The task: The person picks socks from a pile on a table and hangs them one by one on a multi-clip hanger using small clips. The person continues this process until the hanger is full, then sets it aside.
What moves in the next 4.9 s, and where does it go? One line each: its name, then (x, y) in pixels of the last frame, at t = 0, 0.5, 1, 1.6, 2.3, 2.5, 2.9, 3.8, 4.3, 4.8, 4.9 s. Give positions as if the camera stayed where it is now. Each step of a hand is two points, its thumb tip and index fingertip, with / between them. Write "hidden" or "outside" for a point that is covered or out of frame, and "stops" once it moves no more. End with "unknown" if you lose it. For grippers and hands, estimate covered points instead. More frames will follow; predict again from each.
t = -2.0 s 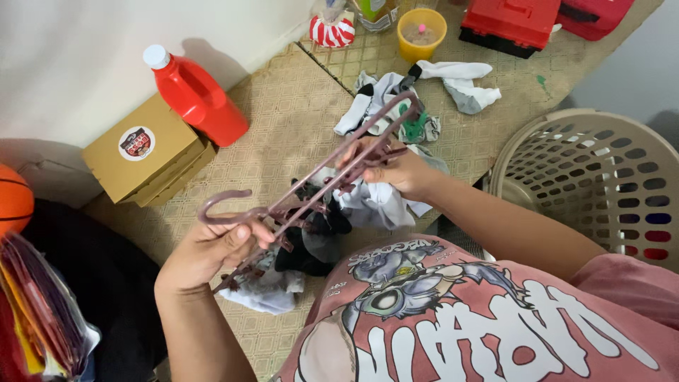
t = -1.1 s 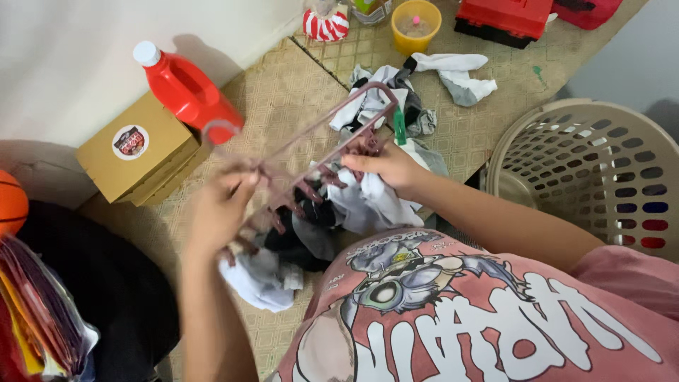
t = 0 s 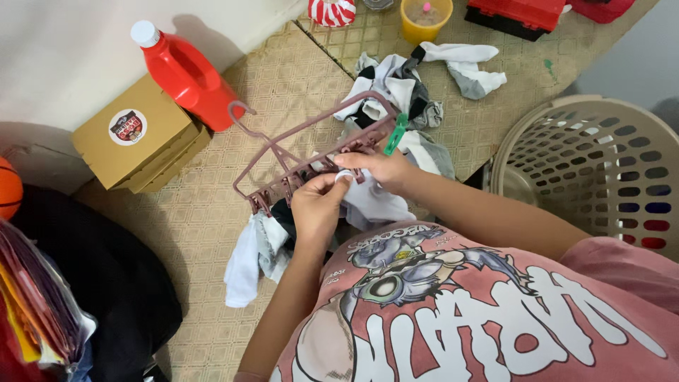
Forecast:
mauve multi-clip hanger: (313, 152) (310, 155) (162, 151) (230, 166) (289, 161) (303, 160) (295, 157) (275, 163) (303, 140) (318, 134) (318, 140)
bunch of white socks: (371, 199) (378, 193) (281, 134) (289, 141) (306, 132) (313, 131) (315, 133) (307, 136) (326, 119) stops
white sock with pale gray sole: hidden hidden (410, 138) (410, 138) (367, 169) (373, 201) (339, 190) (303, 192) (323, 174) (335, 170) (336, 171)
left hand: (348, 178)/(350, 179) (279, 159)/(271, 160) (136, 180)/(134, 187) (229, 178)/(234, 180) (340, 201)/(314, 156) (351, 207)/(328, 168) (328, 190)/(318, 180) (299, 180)/(292, 179) (317, 169)/(312, 166) (330, 162)/(327, 162) (332, 162)/(329, 164)
right hand: (341, 158)/(341, 152) (352, 164)/(344, 158) (404, 166)/(402, 160) (425, 169)/(422, 165) (384, 187)/(368, 174) (363, 199)/(347, 188) (348, 193)/(334, 171) (407, 150)/(404, 162) (547, 116)/(545, 126) (555, 184)/(547, 163) (568, 179)/(557, 151)

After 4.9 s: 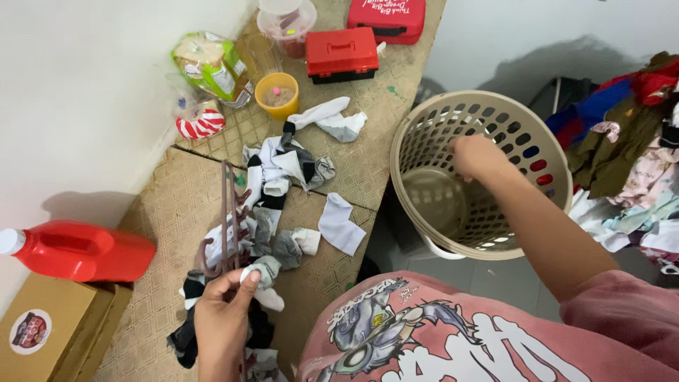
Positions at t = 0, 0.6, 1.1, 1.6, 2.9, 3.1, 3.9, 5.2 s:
mauve multi-clip hanger: (231, 260) (234, 259) (234, 260) (228, 276) (230, 303) (216, 308) (222, 297) (219, 312)
bunch of white socks: (226, 240) (231, 235) (230, 233) (224, 247) (204, 277) (209, 274) (209, 271) (216, 272)
white sock with pale gray sole: (263, 279) (265, 276) (263, 276) (258, 285) (253, 317) (246, 308) (253, 302) (248, 313)
plain white sock: (341, 224) (341, 224) (341, 224) (341, 224) (265, 322) (268, 317) (278, 308) (268, 327)
left hand: (254, 274)/(255, 275) (253, 274)/(253, 273) (255, 272)/(254, 272) (247, 293)/(242, 288) (240, 312)/(248, 302) (249, 312)/(242, 309) (258, 309)/(253, 300) (252, 318)/(250, 308)
right hand: (464, 174)/(446, 154) (472, 164)/(472, 137) (454, 166)/(452, 140) (358, 218)/(349, 207) (276, 307)/(259, 301) (280, 302)/(262, 295) (286, 284)/(268, 285) (274, 317)/(267, 306)

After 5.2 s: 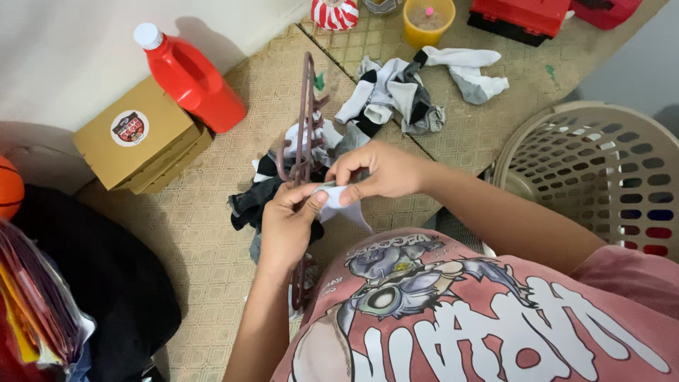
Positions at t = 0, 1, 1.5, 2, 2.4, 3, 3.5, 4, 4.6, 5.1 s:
mauve multi-clip hanger: (300, 175) (290, 180) (267, 186) (274, 180) (282, 180) (303, 169) (309, 168) (313, 171) (307, 180) (261, 179)
bunch of white socks: (313, 140) (308, 139) (306, 143) (312, 139) (315, 135) (310, 133) (309, 133) (306, 132) (321, 134) (299, 140)
white sock with pale gray sole: (325, 188) (336, 179) (307, 184) (315, 181) (322, 181) hidden hidden hidden hidden hidden
plain white sock: (342, 205) (330, 199) (304, 206) (310, 203) (316, 203) (334, 178) (336, 177) (335, 189) hidden hidden
gray and white sock: (376, 169) (376, 169) (380, 182) (406, 175) (403, 153) (368, 187) (349, 193) (351, 204) (344, 216) (309, 209)
left hand: (324, 195)/(325, 187) (316, 197)/(310, 194) (287, 201)/(284, 198) (294, 196)/(294, 193) (302, 196)/(302, 194) (331, 176)/(330, 171) (335, 182)/(335, 176) (348, 206)/(337, 188) (328, 215)/(323, 204) (292, 208)/(284, 201)
right hand: (345, 203)/(342, 192) (344, 165)/(336, 154) (379, 168)/(375, 163) (397, 160)/(391, 161) (404, 153)/(395, 149) (370, 183)/(361, 174) (344, 186)/(350, 172) (338, 188)/(347, 177) (338, 210)/(338, 198) (379, 160)/(366, 160)

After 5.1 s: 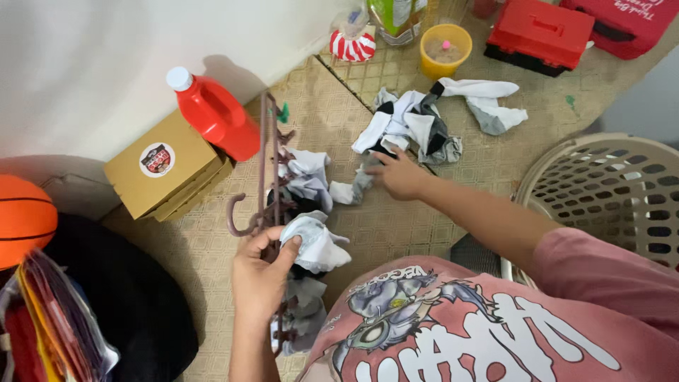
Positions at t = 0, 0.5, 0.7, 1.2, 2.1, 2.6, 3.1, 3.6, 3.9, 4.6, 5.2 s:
mauve multi-clip hanger: (269, 212) (271, 215) (276, 212) (283, 209) (288, 208) (294, 209) (297, 207) (298, 208) (304, 211) (309, 209) (297, 205)
bunch of white socks: (306, 175) (305, 173) (305, 171) (311, 171) (311, 172) (315, 170) (315, 165) (313, 170) stops
gray and white sock: (315, 242) (313, 241) (317, 237) (322, 234) (326, 236) (330, 238) (332, 236) (336, 235) (344, 239) (350, 255) (343, 258)
gray sock with white cuff: (359, 183) (393, 185) (388, 188) (422, 221) (435, 150) (421, 175) (403, 241) (389, 195) (363, 201) (330, 257) (327, 254)
left hand: (298, 240)/(291, 233) (295, 240)/(289, 234) (301, 234)/(296, 228) (307, 228)/(306, 222) (313, 228)/(310, 223) (316, 230)/(315, 225) (318, 228)/(316, 224) (322, 231)/(322, 226) (335, 239)/(330, 226) (340, 242)/(332, 230) (305, 225)/(309, 229)
right hand: (388, 187)/(375, 187) (389, 175)/(383, 176) (403, 175)/(390, 175) (411, 195)/(410, 192) (418, 148)/(418, 154) (440, 129)/(440, 128) (428, 237)/(420, 233) (395, 171)/(389, 166) (372, 166)/(371, 160) (340, 215)/(336, 214) (350, 222)/(341, 211)

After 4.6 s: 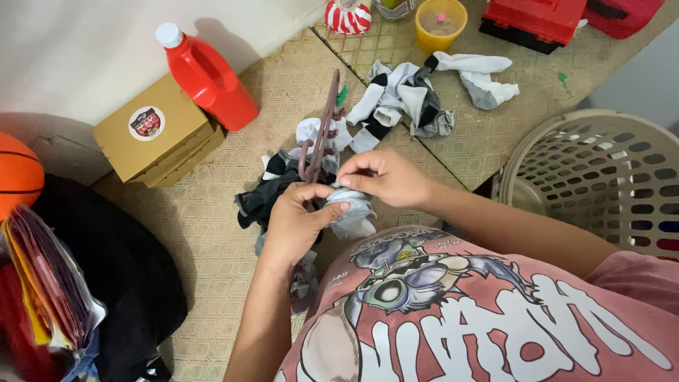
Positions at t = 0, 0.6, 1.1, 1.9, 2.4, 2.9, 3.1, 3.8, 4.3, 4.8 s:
mauve multi-clip hanger: (315, 175) (302, 170) (286, 199) (292, 178) (314, 146) (314, 148) stops
bunch of white socks: (321, 136) (321, 138) (348, 195) (338, 193) hidden hidden hidden hidden hidden hidden
gray sock with white cuff: (348, 207) (346, 202) (411, 204) (383, 185) (381, 191) (384, 192) (383, 195) (381, 196) (385, 196) (376, 195)
left hand: (346, 209)/(337, 197) (311, 191)/(314, 196) (231, 231)/(242, 229) (237, 189)/(250, 202) (358, 169)/(356, 172) (371, 171)/(373, 170) (372, 170)/(372, 171) (356, 168)/(353, 172) (370, 173)/(367, 170) (343, 159)/(339, 160)
right hand: (346, 182)/(341, 182) (356, 189)/(347, 178) (380, 172)/(373, 136) (361, 144)/(356, 135) (369, 133)/(363, 139) (374, 135)/(366, 143) (374, 135)/(367, 142) (368, 143)/(364, 152) (370, 148)/(367, 154) (372, 182)/(364, 167)

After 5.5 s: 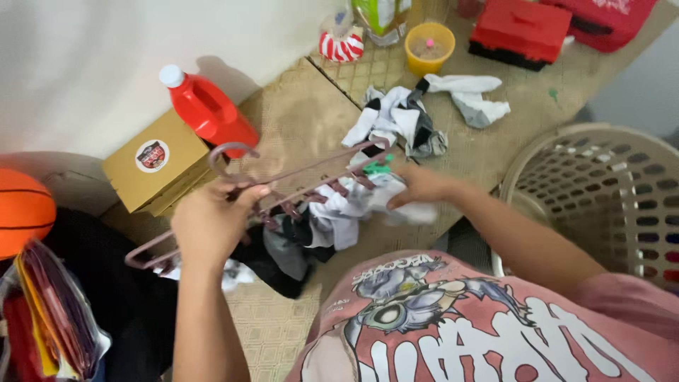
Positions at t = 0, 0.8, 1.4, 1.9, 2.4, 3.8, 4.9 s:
mauve multi-clip hanger: (271, 204) (208, 221) (296, 201) (293, 194) (290, 187) (308, 201) (263, 203)
bunch of white socks: (339, 214) (287, 197) (345, 178) (337, 171) (332, 169) hidden hidden
gray sock with white cuff: (398, 199) (307, 147) (362, 135) (339, 131) (335, 128) (343, 135) (278, 139)
black, gray and white sock: (414, 127) (414, 127) (428, 117) (416, 136) (410, 145) (342, 216) (321, 189)
crumpled gray and white sock: (434, 144) (434, 144) (434, 144) (434, 144) (434, 144) (434, 144) (468, 121)
left hand: (266, 190)/(251, 189) (186, 230)/(184, 226) (282, 218)/(277, 210) (292, 202)/(268, 201) (299, 198)/(305, 198) (328, 209)/(329, 208) (295, 228)/(294, 221)
right hand: (390, 209)/(382, 187) (409, 198)/(406, 194) (419, 172)/(411, 159) (434, 132)/(429, 129) (430, 152)/(423, 149) (342, 210)/(326, 192) (446, 142)/(438, 131)

